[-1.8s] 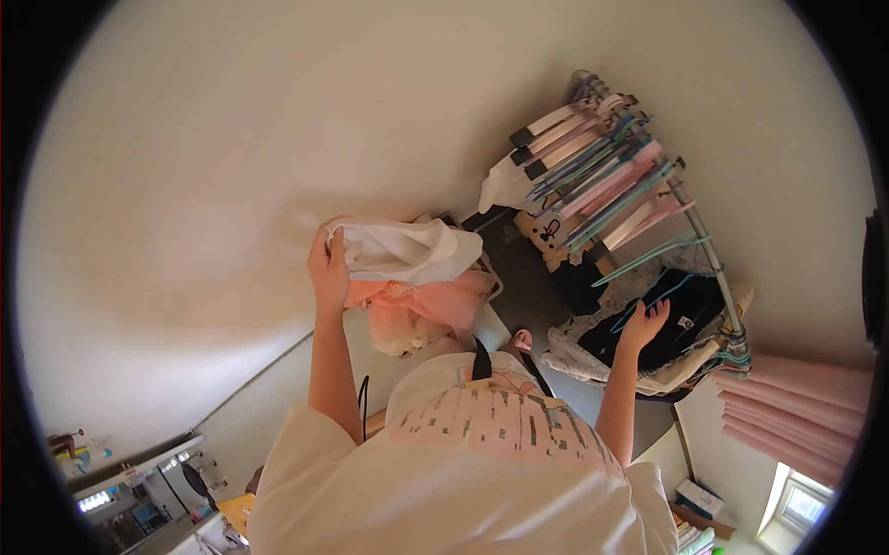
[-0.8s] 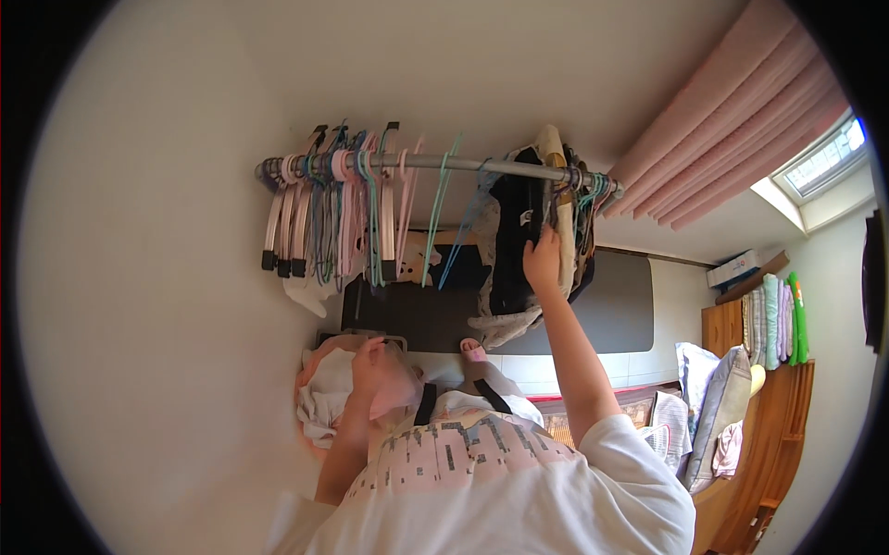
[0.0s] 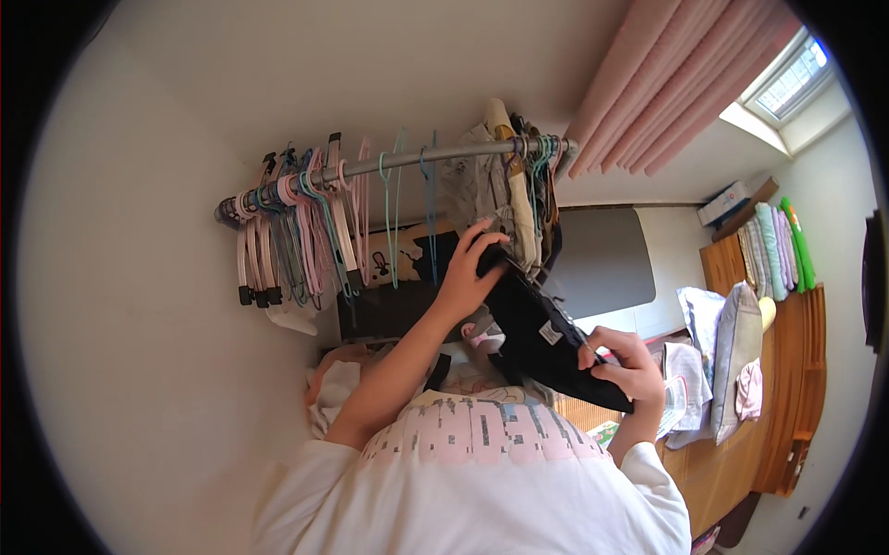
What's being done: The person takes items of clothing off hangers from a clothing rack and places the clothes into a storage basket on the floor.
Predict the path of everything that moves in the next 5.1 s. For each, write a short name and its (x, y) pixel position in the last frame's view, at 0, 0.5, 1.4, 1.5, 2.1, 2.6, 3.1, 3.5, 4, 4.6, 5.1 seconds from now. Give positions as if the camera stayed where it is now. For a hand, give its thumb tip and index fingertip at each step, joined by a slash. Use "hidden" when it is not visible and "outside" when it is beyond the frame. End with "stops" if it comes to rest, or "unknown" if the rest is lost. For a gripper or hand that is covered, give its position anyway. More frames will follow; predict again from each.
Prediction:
black garment: (545, 333) (517, 342) (420, 310) (381, 315) (377, 357) (305, 407) (320, 386) stops
thin wire hanger: (556, 308) (569, 338) (526, 245) (501, 218) hidden hidden hidden hidden hidden hidden hidden
blue plastic hanger: (431, 211) (431, 211) (431, 211) (431, 211) (431, 211) (431, 211) (431, 211) (431, 211) (409, 166) (364, 194) (368, 215)
teal plastic hanger: (393, 215) (393, 215) (393, 215) (393, 215) (393, 215) (393, 215) (393, 215) (393, 215) (393, 215) (353, 201) (353, 224)
white patterned garment: (475, 187) (475, 187) (475, 187) (475, 187) (475, 187) (475, 187) (475, 187) (475, 187) (475, 187) (484, 186) (463, 243)
purple plastic hanger: hidden hidden hidden hidden hidden hidden hidden hidden hidden (518, 176) (538, 245)
left hand: (499, 259)/(500, 234) (467, 282)/(479, 280) (403, 325)/(409, 310) (392, 333)/(398, 317) (375, 375)/(366, 357) (336, 439)/(324, 429) (350, 406)/(328, 397) (449, 297)/(453, 279) (427, 203)/(417, 182) (375, 229)/(356, 209) (473, 243)/(454, 208)
right hand: (600, 369)/(593, 359) (598, 365)/(582, 345) (513, 212)/(507, 219) (488, 184)/(485, 192) (424, 332)/(397, 305) (336, 392)/(313, 372) (463, 320)/(459, 317) (546, 245)/(544, 234) (524, 219)/(525, 189) (503, 196)/(509, 179) (562, 260)/(556, 262)

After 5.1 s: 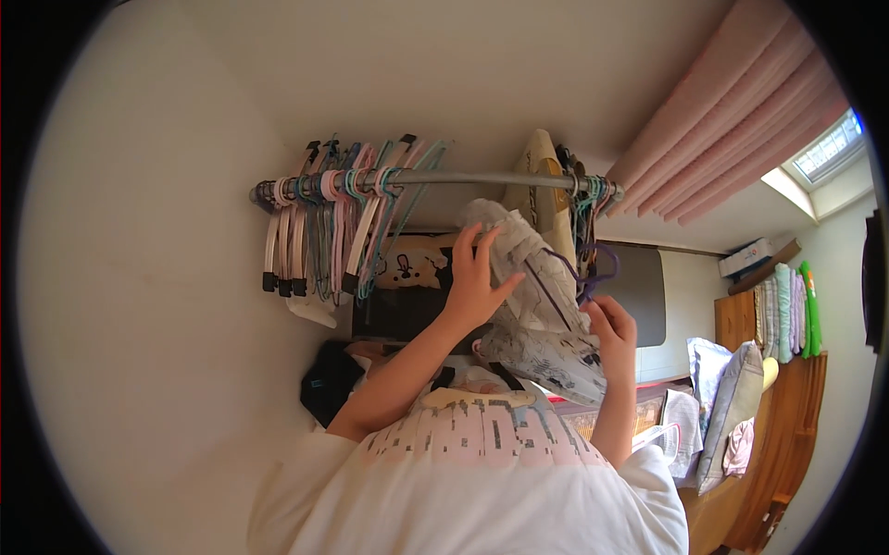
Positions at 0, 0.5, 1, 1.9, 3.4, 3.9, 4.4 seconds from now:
white patterned garment: (535, 298) (561, 328) (484, 359) (380, 360) (320, 407) stops
purple plastic hanger: (572, 284) (645, 329) (584, 275) (433, 225) stops
cream printed T-shirt: (545, 201) (545, 201) (545, 201) (545, 201) (478, 247) (520, 235) (586, 339)
gold hanger with black tips: (560, 194) (560, 194) (560, 194) hidden (541, 175) (563, 200) (585, 313)
left hand: (509, 271)/(497, 235) (467, 255)/(476, 246) (447, 345)/(462, 341) (372, 401)/(385, 372) (383, 324)/(383, 309) (482, 303)/(489, 289) (523, 261)/(527, 219)
right hand: (592, 302)/(586, 303) (673, 346)/(664, 345) (628, 292)/(621, 293) (412, 316)/(397, 293) (547, 244)/(561, 221) (565, 251)/(579, 231) (630, 385)/(630, 352)

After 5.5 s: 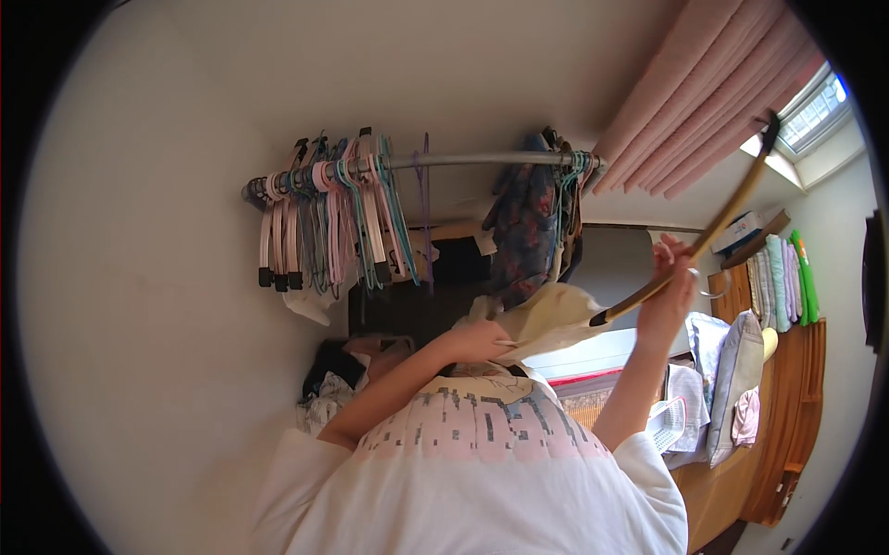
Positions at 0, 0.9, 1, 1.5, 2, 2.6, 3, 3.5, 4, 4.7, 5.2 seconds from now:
white patterned garment: (322, 405) (322, 405) (322, 405) (322, 405) (322, 405) (319, 411) (329, 404) (363, 378) (393, 367) (411, 350) (393, 371)
cream printed T-shirt: (545, 322) (268, 398) (243, 427) (310, 403) (361, 395) (371, 388) (354, 394) (407, 361) (416, 350) (421, 329) (412, 342)
gold hanger with black tips: (694, 250) (449, 195) (446, 189) (437, 190) stops
left hand: (513, 349)/(505, 345) (222, 421)/(237, 433) (199, 457)/(216, 468) (301, 438)/(296, 436) (391, 410)/(363, 400) (383, 406)/(370, 402) (350, 425)/(329, 420) (410, 375)/(394, 368) (402, 418)/(377, 409) (414, 423)/(389, 432) (383, 431)/(354, 428)
right hand: (688, 255)/(676, 237) (440, 178)/(440, 183) (440, 180)/(438, 185) (384, 353)/(365, 339) (382, 381)/(364, 362) (382, 376)/(373, 361) (401, 361)/(389, 361) (403, 358)/(391, 344) (407, 354)/(403, 338) (426, 342)/(419, 335) (381, 369)/(361, 364)

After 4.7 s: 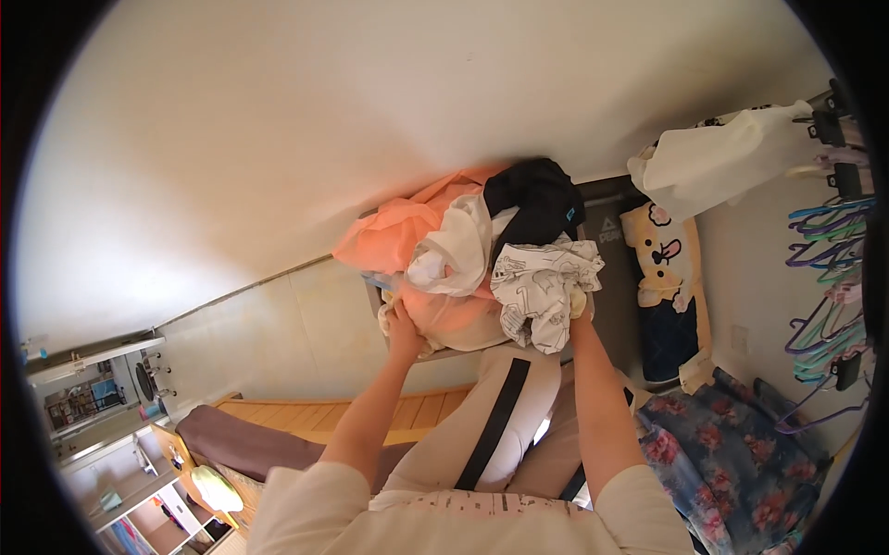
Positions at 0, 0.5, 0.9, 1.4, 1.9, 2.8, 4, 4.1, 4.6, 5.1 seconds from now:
white patterned garment: (539, 287) (532, 299) (515, 307) (513, 270) (551, 293) stops
peach-orange garment: (389, 233) (390, 231) (397, 227) (432, 269) stops
blue floral garment: (725, 465) (725, 465) (725, 465) (725, 465) (725, 465) (731, 500) (669, 506) (667, 518) (701, 506) (735, 495)
left hand: (435, 330)/(408, 294) (414, 301)/(404, 249) (414, 286)/(399, 247) (473, 310)/(503, 293) (538, 384)/(547, 363) (857, 383)/(862, 337) outside outside unknown
right hand: (558, 309)/(563, 295) (530, 276)/(530, 236) (509, 295)/(507, 256) (515, 309)/(519, 284) (746, 526)/(763, 519) unknown

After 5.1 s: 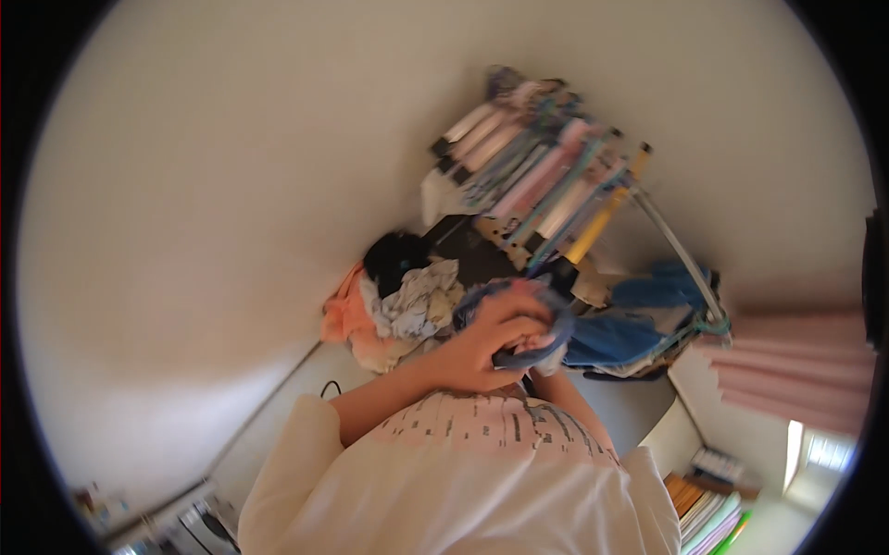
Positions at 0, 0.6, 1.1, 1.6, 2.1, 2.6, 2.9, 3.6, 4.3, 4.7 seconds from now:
blue floral garment: (517, 322) (364, 285) (376, 287) stops
blue and grey garment: (642, 316) (642, 316) (642, 316) (637, 324) (624, 380) (599, 399) (582, 398) (524, 315) (499, 308) (364, 295)
thin wire hanger: hidden hidden hidden hidden (660, 395) (637, 443) (684, 440) (602, 255) hidden hidden
left hand: (526, 360)/(541, 325) (324, 310)/(310, 305) (420, 327)/(419, 318) (545, 345)/(551, 338) (623, 354)/(646, 322) (598, 326)/(606, 334) (565, 355)/(577, 363) (561, 345)/(575, 356) (486, 343)/(492, 332) (364, 314)/(346, 298)
right hand: (527, 331)/(500, 296) (390, 305)/(388, 297) (604, 311)/(609, 303) (663, 331)/(682, 336) (659, 408)/(659, 405) (648, 462)/(647, 459) (696, 456)/(693, 451) (614, 242)/(607, 236) (497, 312)/(487, 284) (393, 293)/(389, 272)

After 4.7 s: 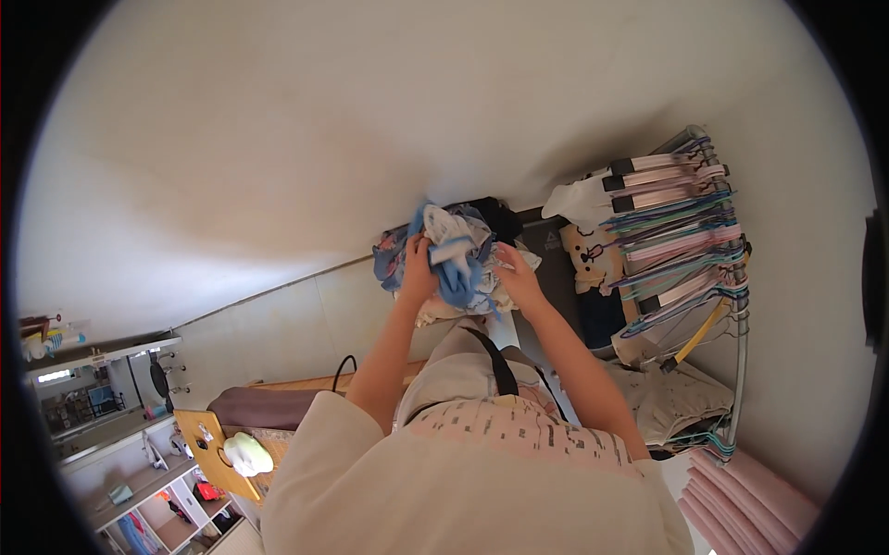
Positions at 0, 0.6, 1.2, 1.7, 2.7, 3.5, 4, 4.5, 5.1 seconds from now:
beige buttoned garment: (674, 402) (674, 402) (665, 411) (632, 449) (583, 422) (618, 380) (612, 346) (580, 324) (461, 253)
teal plastic hanger: (694, 437) (694, 437) (699, 435) (662, 475) (690, 480) (705, 351) stops
left hand: (440, 270)/(430, 246) (493, 318)/(492, 314) (652, 429)/(653, 425) (674, 416)/(699, 407) (611, 409)/(610, 418) (637, 389)/(646, 398) (653, 362)/(672, 324) (507, 270)/(521, 262) (416, 269)/(403, 269)
right hand: (490, 269)/(493, 245) (664, 431)/(674, 430) (681, 440)/(694, 441) (638, 488)/(638, 483) (668, 515)/(664, 509) (665, 374)/(686, 365) (607, 356)/(610, 348) (595, 336)/(610, 311) (515, 290)/(519, 277)

